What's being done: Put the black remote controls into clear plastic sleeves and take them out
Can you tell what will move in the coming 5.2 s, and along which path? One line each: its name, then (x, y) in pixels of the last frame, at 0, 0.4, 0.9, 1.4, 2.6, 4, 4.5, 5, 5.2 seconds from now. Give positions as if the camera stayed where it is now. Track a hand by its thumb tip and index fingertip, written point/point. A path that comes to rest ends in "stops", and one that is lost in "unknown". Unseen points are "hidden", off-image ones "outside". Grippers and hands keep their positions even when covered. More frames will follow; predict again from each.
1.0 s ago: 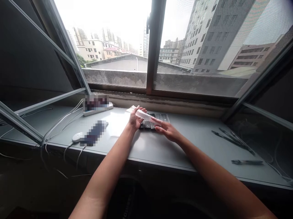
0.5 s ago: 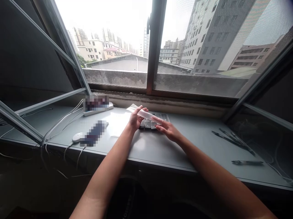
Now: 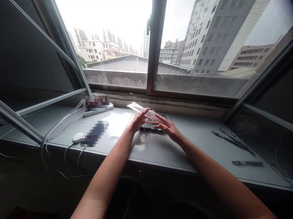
clear plastic sleeve: (145, 112) (143, 113) (141, 111) (140, 111) (142, 109) (140, 108) stops
black remote control: (154, 125) (154, 125) (154, 125) (154, 122) (162, 118) (166, 117) (167, 120) (166, 119) (165, 121)
left hand: (149, 109)/(151, 110) (147, 108)/(147, 108) (136, 105)/(137, 106) (136, 105)/(136, 106) (139, 103)/(142, 104) (137, 102)/(139, 103) stops
right hand: (160, 125)/(154, 113) (159, 126)/(152, 116) (163, 120)/(160, 113) (156, 132)/(151, 126) (165, 116)/(164, 121) (169, 116)/(166, 114) (168, 115)/(165, 115) stops

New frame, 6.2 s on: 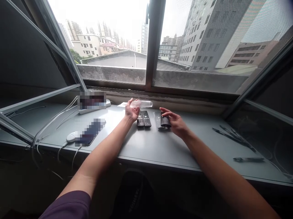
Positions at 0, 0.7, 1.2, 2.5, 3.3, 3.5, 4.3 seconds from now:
clear plastic sleeve: (137, 105) (136, 104) (132, 105) (130, 105) (137, 102) (140, 99) (152, 96)
black remote control: (165, 119) (164, 112) (160, 114) (160, 114) (154, 117) stops
left hand: (133, 99)/(136, 100) (131, 98)/(135, 99) (129, 99)/(132, 100) (127, 101)/(128, 100) (141, 100)/(143, 98) (148, 104)/(151, 101) (157, 107)/(160, 110)
right hand: (163, 120)/(164, 116) (163, 115)/(164, 118) (163, 115)/(165, 121) (165, 115)/(165, 120) (159, 118)/(159, 124) (159, 118)/(157, 121) (154, 124)/(153, 126)

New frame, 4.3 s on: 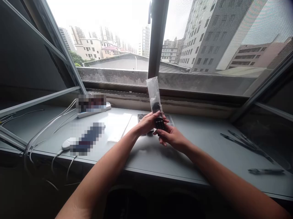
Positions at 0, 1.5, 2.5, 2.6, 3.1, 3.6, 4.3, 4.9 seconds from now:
clear plastic sleeve: (155, 99) (145, 114) (149, 123) (151, 123) (146, 117) (152, 123) (153, 118) (162, 124)
black remote control: (159, 120) (150, 124) (147, 121) (150, 121) (144, 114) (152, 119) (153, 119) (162, 125)
left hand: (160, 111)/(164, 114) (148, 104)/(149, 102) (144, 105)/(145, 105) (149, 106)/(149, 105) (145, 105)/(144, 100) (155, 108)/(158, 106) (151, 104)/(151, 112) (165, 119)/(166, 121)
right hand: (157, 130)/(156, 132) (154, 143)/(150, 134) (154, 136)/(155, 134) (154, 136)/(153, 132) (157, 131)/(155, 132) (157, 131)/(151, 137) (155, 138)/(147, 136) unknown

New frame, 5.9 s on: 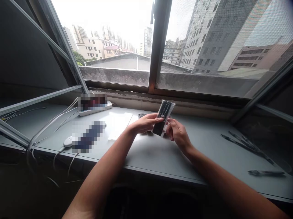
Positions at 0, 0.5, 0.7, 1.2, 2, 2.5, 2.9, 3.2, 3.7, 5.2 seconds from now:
clear plastic sleeve: (163, 119) (158, 116) (158, 116) (153, 119) (155, 122) (156, 124) (157, 128) stops
black remote control: (163, 119) (158, 117) (158, 117) (153, 120) (155, 122) (156, 124) (157, 128) stops
left hand: (163, 119)/(167, 119) (162, 118)/(163, 112) (162, 120)/(162, 115) (158, 122)/(153, 110) (158, 126)/(154, 115) (158, 129)/(158, 116) (154, 119)/(154, 116) (148, 118)/(149, 117) (146, 116)/(144, 117) (154, 111)/(155, 111)
right hand: (170, 119)/(165, 124) (160, 126)/(166, 115) (160, 126)/(167, 115) (164, 122)/(165, 118) (163, 123)/(163, 119) (162, 123)/(162, 121) (162, 124)/(162, 121) (162, 125)/(161, 123) (162, 126)/(160, 124) (158, 130)/(164, 113)

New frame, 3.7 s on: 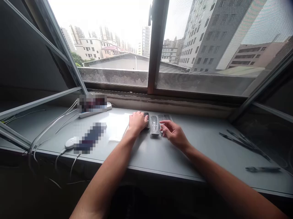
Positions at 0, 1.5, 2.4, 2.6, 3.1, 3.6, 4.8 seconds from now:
clear plastic sleeve: hidden (158, 115) (146, 113) stops
left hand: (146, 116)/(143, 117) (153, 111)/(154, 112) (154, 110)/(158, 114) (153, 112)/(156, 112) (151, 110)/(153, 111) (152, 112)/(152, 111) (139, 104)/(145, 105)
right hand: (161, 126)/(159, 124) (158, 130)/(163, 113) (166, 124)/(164, 124) (165, 124)/(164, 120) (166, 124)/(162, 117) (162, 128)/(158, 120) (159, 134)/(157, 116)

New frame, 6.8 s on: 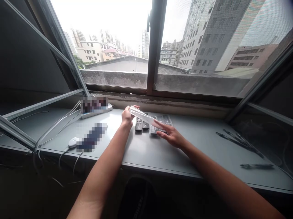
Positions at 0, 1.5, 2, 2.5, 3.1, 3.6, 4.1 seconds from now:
clear plastic sleeve: (141, 115) (141, 113) (136, 112) stops
black remote control: (145, 124) (145, 124) (145, 124) (146, 124) (145, 128) (147, 130) (150, 128)
left hand: (129, 107)/(136, 106) (142, 106)/(140, 105) (134, 104)/(133, 104) (133, 104)/(132, 103) (133, 103)/(132, 101) (134, 103)/(133, 102) (131, 104)/(130, 104)
right hand: (157, 133)/(154, 119) (165, 123)/(157, 119) (150, 137)/(145, 130) (146, 140)/(142, 130) (145, 142)/(138, 138) (142, 147)/(138, 149) (149, 135)/(147, 136)

